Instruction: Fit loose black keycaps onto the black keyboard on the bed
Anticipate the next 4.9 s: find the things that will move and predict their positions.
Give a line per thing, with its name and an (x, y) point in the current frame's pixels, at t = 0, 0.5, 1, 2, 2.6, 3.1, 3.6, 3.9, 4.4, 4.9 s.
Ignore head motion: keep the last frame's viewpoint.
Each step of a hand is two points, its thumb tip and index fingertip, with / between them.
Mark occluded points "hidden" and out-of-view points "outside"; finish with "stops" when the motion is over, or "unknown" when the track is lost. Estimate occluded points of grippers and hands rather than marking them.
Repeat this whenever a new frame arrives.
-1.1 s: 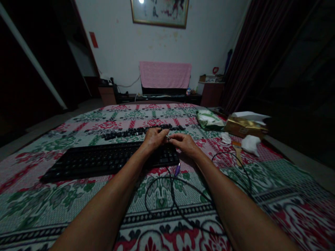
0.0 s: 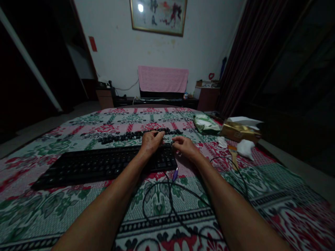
black keycap: (172, 143) (180, 144) (181, 136) (178, 133) stops
left hand: (164, 132)/(164, 138) (163, 132)/(162, 138) (163, 132)/(162, 139) (163, 133)/(162, 139) (162, 135)/(161, 140) (165, 139)/(161, 146) (163, 144)/(160, 151) (163, 143)/(161, 150) stops
right hand: (174, 146)/(172, 141) (181, 146)/(180, 147) (181, 138)/(180, 135) (180, 136)/(178, 133) (181, 136)/(181, 130) (172, 143)/(168, 142) (171, 143)/(167, 141) (169, 144)/(165, 142) stops

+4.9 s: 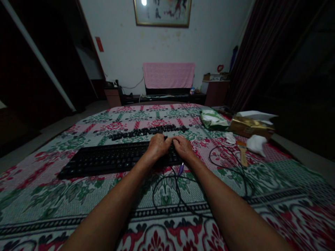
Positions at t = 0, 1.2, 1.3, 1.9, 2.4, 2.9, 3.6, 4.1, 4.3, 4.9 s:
left hand: (171, 138)/(168, 145) (168, 142)/(169, 140) (168, 142)/(168, 141) (167, 139)/(167, 142) (172, 141)/(171, 143) (167, 141)/(167, 145) (173, 144)/(172, 143) (165, 141)/(166, 143) (166, 141)/(167, 143) (171, 145)/(170, 145)

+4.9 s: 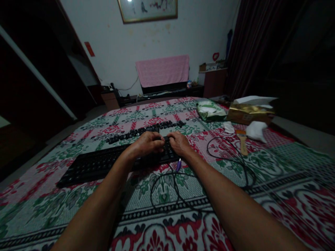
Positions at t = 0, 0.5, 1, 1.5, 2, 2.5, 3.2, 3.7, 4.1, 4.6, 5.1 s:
thin metal prying tool: (159, 135) (154, 125) (165, 130) (173, 128) (174, 129) (172, 131) stops
left hand: (165, 142)/(165, 143) (160, 134)/(162, 132) (164, 136)/(164, 127) (149, 173)/(151, 140) (156, 166)/(154, 138) (159, 165)/(154, 139) stops
right hand: (172, 138)/(167, 136) (162, 138)/(157, 132) (164, 140)/(162, 129) (167, 135)/(168, 130) (170, 135)/(171, 131) (169, 137)/(169, 137) (168, 133)/(169, 133) (168, 133)/(169, 134) (167, 134)/(168, 136) stops

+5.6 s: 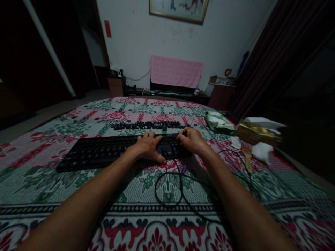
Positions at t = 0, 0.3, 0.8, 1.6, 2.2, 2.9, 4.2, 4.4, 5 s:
thin metal prying tool: (183, 131) (183, 124) (185, 126) (175, 132) (176, 130) (176, 128) (191, 119) hidden hidden
black keycap: hidden hidden (173, 136) (166, 136) (166, 136) (164, 135) (185, 124) (188, 126) (183, 128)
left hand: (165, 163)/(163, 137) (165, 163)/(163, 138) (169, 141)/(168, 129) (164, 140)/(162, 141) (164, 139)/(162, 140) (160, 138)/(160, 138) (161, 137)/(163, 129) (159, 138)/(158, 134) (158, 140)/(159, 137)
right hand: (179, 136)/(178, 137) (177, 130)/(177, 130) (176, 129)/(175, 131) (169, 132)/(168, 133) (171, 130)/(170, 132) (173, 125)/(174, 127) (185, 124)/(184, 123) (189, 126)/(188, 126) (185, 129)/(183, 128)

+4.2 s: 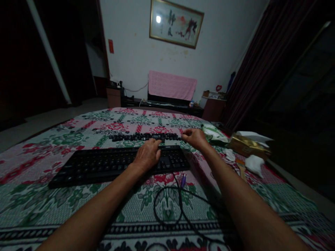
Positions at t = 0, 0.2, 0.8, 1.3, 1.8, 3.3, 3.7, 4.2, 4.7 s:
thin metal prying tool: (188, 132) hidden hidden hidden (179, 141) (178, 147) (177, 147) (173, 145) (173, 146)
left hand: (160, 150)/(161, 141) (157, 150)/(157, 147) (157, 152)/(157, 149) (170, 171)/(165, 148) stops
right hand: (182, 137)/(182, 136) (186, 139)/(185, 138) (182, 142)/(181, 140) (184, 140)/(182, 135) (174, 141)/(175, 139) (175, 152)/(173, 151) (174, 153)/(171, 153) (167, 147)/(167, 151) (169, 148)/(170, 151)

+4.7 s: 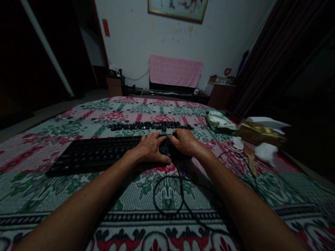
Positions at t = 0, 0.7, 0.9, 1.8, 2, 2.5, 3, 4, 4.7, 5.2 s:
thin metal prying tool: (175, 134) (179, 132) (176, 132) (177, 125) (176, 126) (181, 125) (173, 133) hidden hidden hidden
black keycap: hidden hidden hidden (168, 137) (164, 136) (165, 138) (162, 135) (177, 127) (181, 128) (182, 129)
left hand: (170, 162)/(167, 138) (171, 162)/(167, 138) (171, 161)/(167, 138) (166, 141)/(169, 139) (163, 140)/(164, 138) (163, 140)/(160, 141) (161, 137)/(165, 132) (161, 138)/(163, 128) (158, 141)/(158, 140) (158, 141)/(158, 141)
right hand: (170, 136)/(172, 139) (174, 136)/(173, 140) (172, 136)/(171, 138) (170, 129)/(169, 132) (168, 131)/(166, 132) (173, 127)/(171, 129) (164, 135)/(166, 136) (177, 128)/(179, 129) (183, 130)/(182, 129) (185, 131)/(184, 131)

